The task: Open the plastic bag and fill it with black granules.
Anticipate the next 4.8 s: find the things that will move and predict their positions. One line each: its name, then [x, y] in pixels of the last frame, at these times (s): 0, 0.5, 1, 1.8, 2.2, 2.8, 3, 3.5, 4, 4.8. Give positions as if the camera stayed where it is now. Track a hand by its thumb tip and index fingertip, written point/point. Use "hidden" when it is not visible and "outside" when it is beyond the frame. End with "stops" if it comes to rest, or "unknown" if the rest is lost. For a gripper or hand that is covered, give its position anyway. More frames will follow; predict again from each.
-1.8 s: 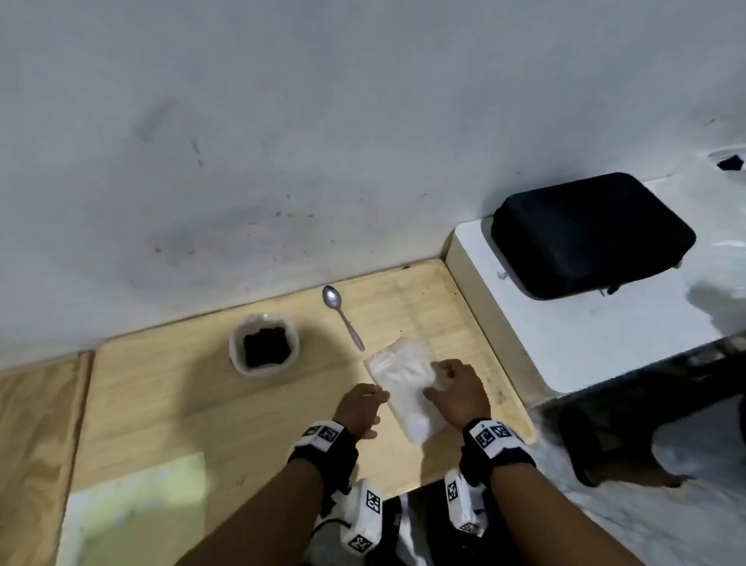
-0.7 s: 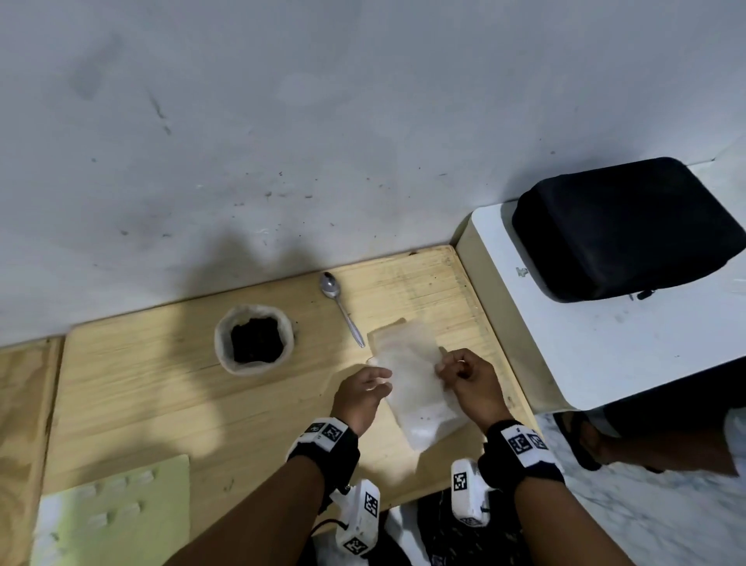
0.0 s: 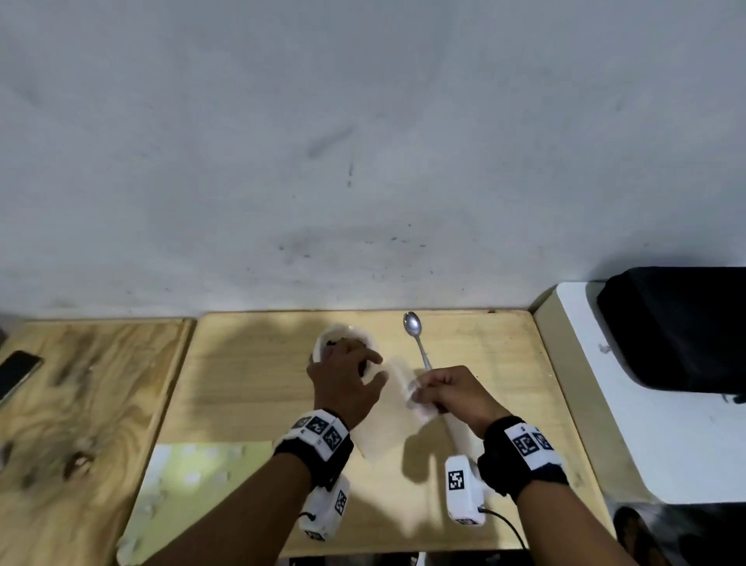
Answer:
clear plastic zip bag: [387, 408] [354, 395] [353, 392] [347, 381] [339, 377] [328, 370] [326, 369] [314, 377] [318, 384] [322, 377]
metal spoon: [418, 341] [418, 341] [418, 341] [418, 341] [418, 341] [418, 338] [413, 340] [415, 338] [381, 345] [373, 360]
left hand: [385, 375]/[378, 369] [361, 373]/[348, 391] [340, 380]/[336, 402] [364, 416]/[347, 341] [351, 401]/[335, 345] [345, 382]/[324, 341] [342, 381]/[321, 339] [332, 386]/[310, 348] [334, 395]/[315, 356] [336, 392]/[315, 354]
right hand: [416, 400]/[412, 396] [359, 394]/[357, 394] [363, 382]/[370, 388] [362, 380]/[348, 367] [367, 363]/[366, 363] [422, 362]/[421, 365] [418, 362]/[417, 364] [428, 332]/[428, 335] [386, 342]/[392, 349] [373, 361]/[378, 365]

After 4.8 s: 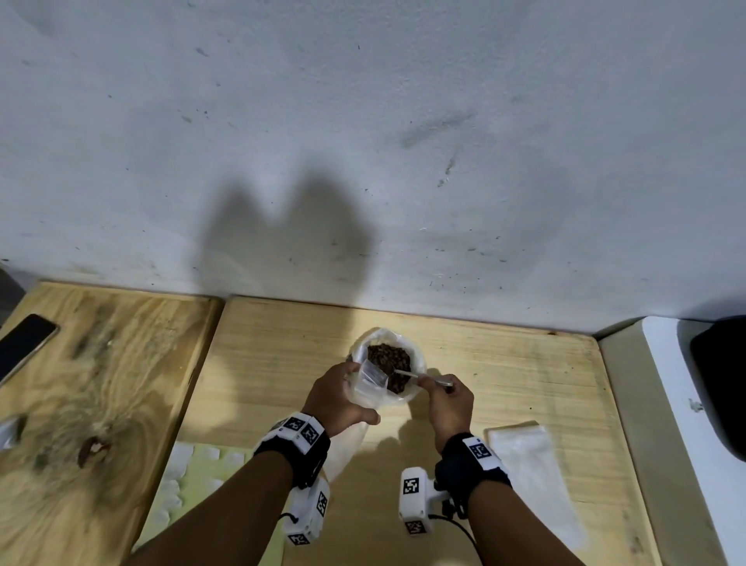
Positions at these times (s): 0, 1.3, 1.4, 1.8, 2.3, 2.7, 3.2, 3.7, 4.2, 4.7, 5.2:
metal spoon: [416, 375] [430, 363] [427, 364] [421, 360] [412, 365] [434, 362] [399, 363] [425, 366] [413, 384] [422, 373] [423, 393]
left hand: [380, 417]/[356, 364] [383, 412]/[363, 359] [385, 407]/[364, 357] [379, 400]/[366, 370] [373, 396]/[364, 369] [374, 402]/[362, 362] [376, 406]/[360, 360] [373, 404]/[358, 359] [375, 405]/[358, 357] [374, 408]/[352, 356] [373, 430]/[355, 379]
right hand: [420, 381]/[426, 387] [443, 366]/[454, 377] [439, 367]/[449, 379] [432, 365]/[442, 378] [419, 374]/[435, 382] [447, 371]/[461, 379] [411, 365]/[425, 370] [439, 374]/[453, 384] [417, 391]/[436, 399] [431, 379]/[448, 388] [445, 398]/[466, 410]

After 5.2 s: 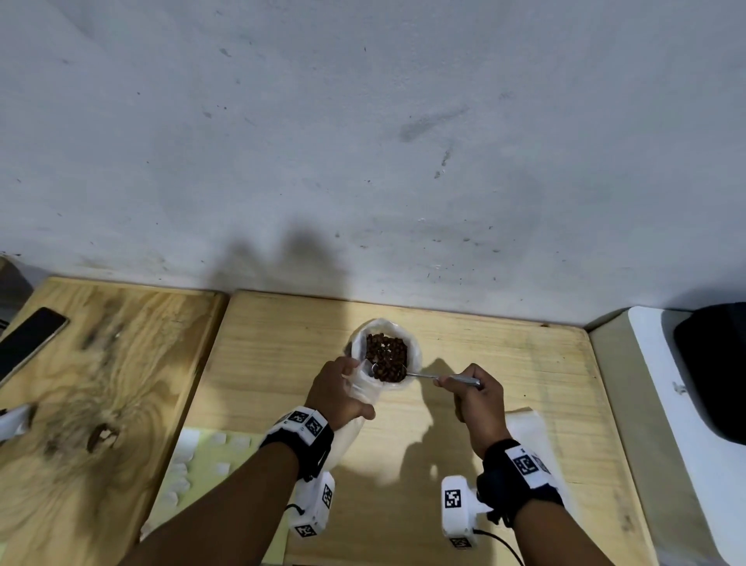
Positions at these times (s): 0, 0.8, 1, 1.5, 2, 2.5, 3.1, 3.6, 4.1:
clear plastic zip bag: [361, 393] [367, 400] [363, 393] [369, 391] [385, 410] [386, 423] [388, 414] [390, 424] [378, 429]
metal spoon: [422, 376] [418, 361] [428, 355] [416, 375] stops
left hand: [374, 413]/[357, 366] [380, 415]/[359, 363] [382, 409]/[352, 351] [393, 407]/[364, 339] [397, 389]/[378, 345] [385, 377]/[360, 391] [381, 368]/[369, 383] [376, 358]/[379, 371] [353, 415]/[358, 394]
right hand: [443, 381]/[463, 392] [436, 359]/[442, 361] [455, 357]/[452, 363] [435, 362]/[438, 351] [407, 374]/[413, 374] [400, 382]/[408, 381] [409, 376]/[429, 389] [423, 367]/[429, 384] [411, 418]/[406, 398]

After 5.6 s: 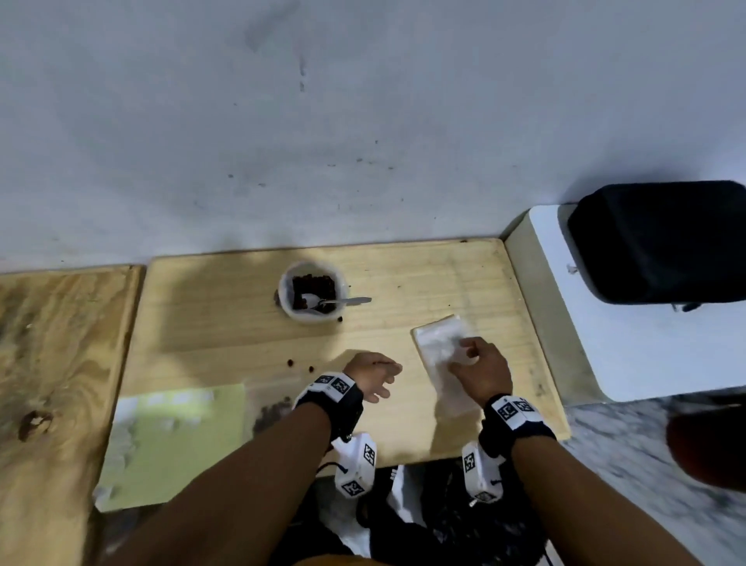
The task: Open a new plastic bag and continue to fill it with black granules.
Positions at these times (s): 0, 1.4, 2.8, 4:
clear plastic zip bag: [448, 362] [394, 349] [273, 336] [284, 330]
left hand: [400, 370]/[397, 373] [379, 323]/[395, 324] [305, 326]/[309, 344] [329, 363]/[310, 297]
right hand: [449, 365]/[458, 346] [425, 330]/[418, 316] [314, 337]/[318, 339] [320, 331]/[315, 325]

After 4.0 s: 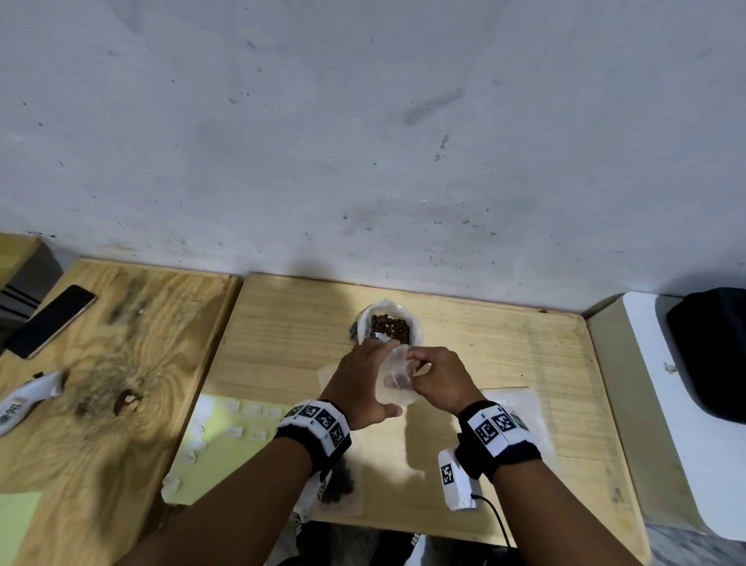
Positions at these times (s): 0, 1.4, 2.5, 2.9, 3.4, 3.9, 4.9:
clear plastic zip bag: [394, 378] [368, 350] stops
metal spoon: hidden [419, 322] [423, 329] [417, 327] [424, 320] [401, 349] [422, 327]
left hand: [403, 412]/[395, 341] [382, 361]/[362, 328] [383, 373]/[364, 330] [383, 372]/[363, 329] [381, 372]/[362, 331] [383, 376]/[370, 335] [383, 372]/[361, 331]
right hand: [398, 377]/[398, 371] [431, 332]/[438, 343] [443, 341]/[450, 346] [434, 331]/[449, 340] [440, 328]/[452, 340] [396, 359]/[412, 366] [445, 336]/[461, 344]

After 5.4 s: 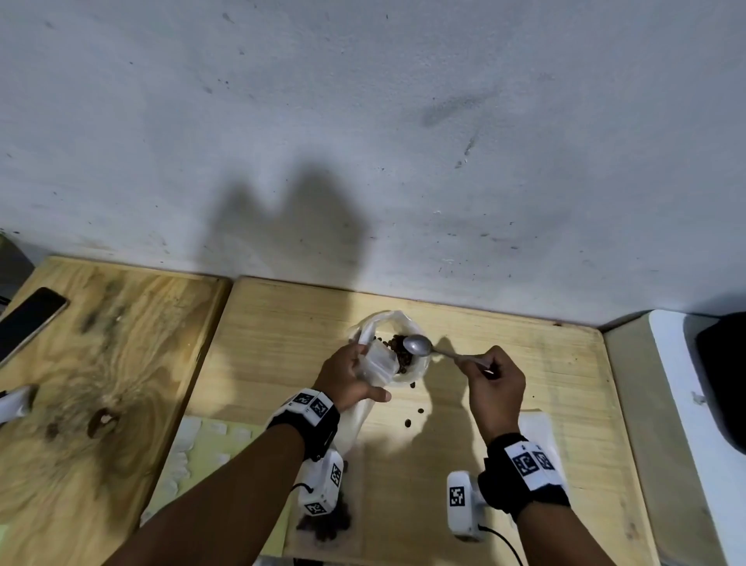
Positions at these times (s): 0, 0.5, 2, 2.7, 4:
clear plastic zip bag: [374, 373] [375, 358] [370, 370] [364, 372] [356, 379]
metal spoon: [444, 354] [436, 355] [423, 378] [433, 364] [423, 365]
left hand: [389, 395]/[365, 347] [388, 379]/[368, 337] [378, 398]/[366, 345] [377, 396]/[357, 344] [374, 403]/[349, 345]
right hand: [463, 362]/[478, 377] [449, 362]/[461, 373] [434, 387]/[446, 401] [451, 377]/[474, 389] [453, 370]/[451, 377]

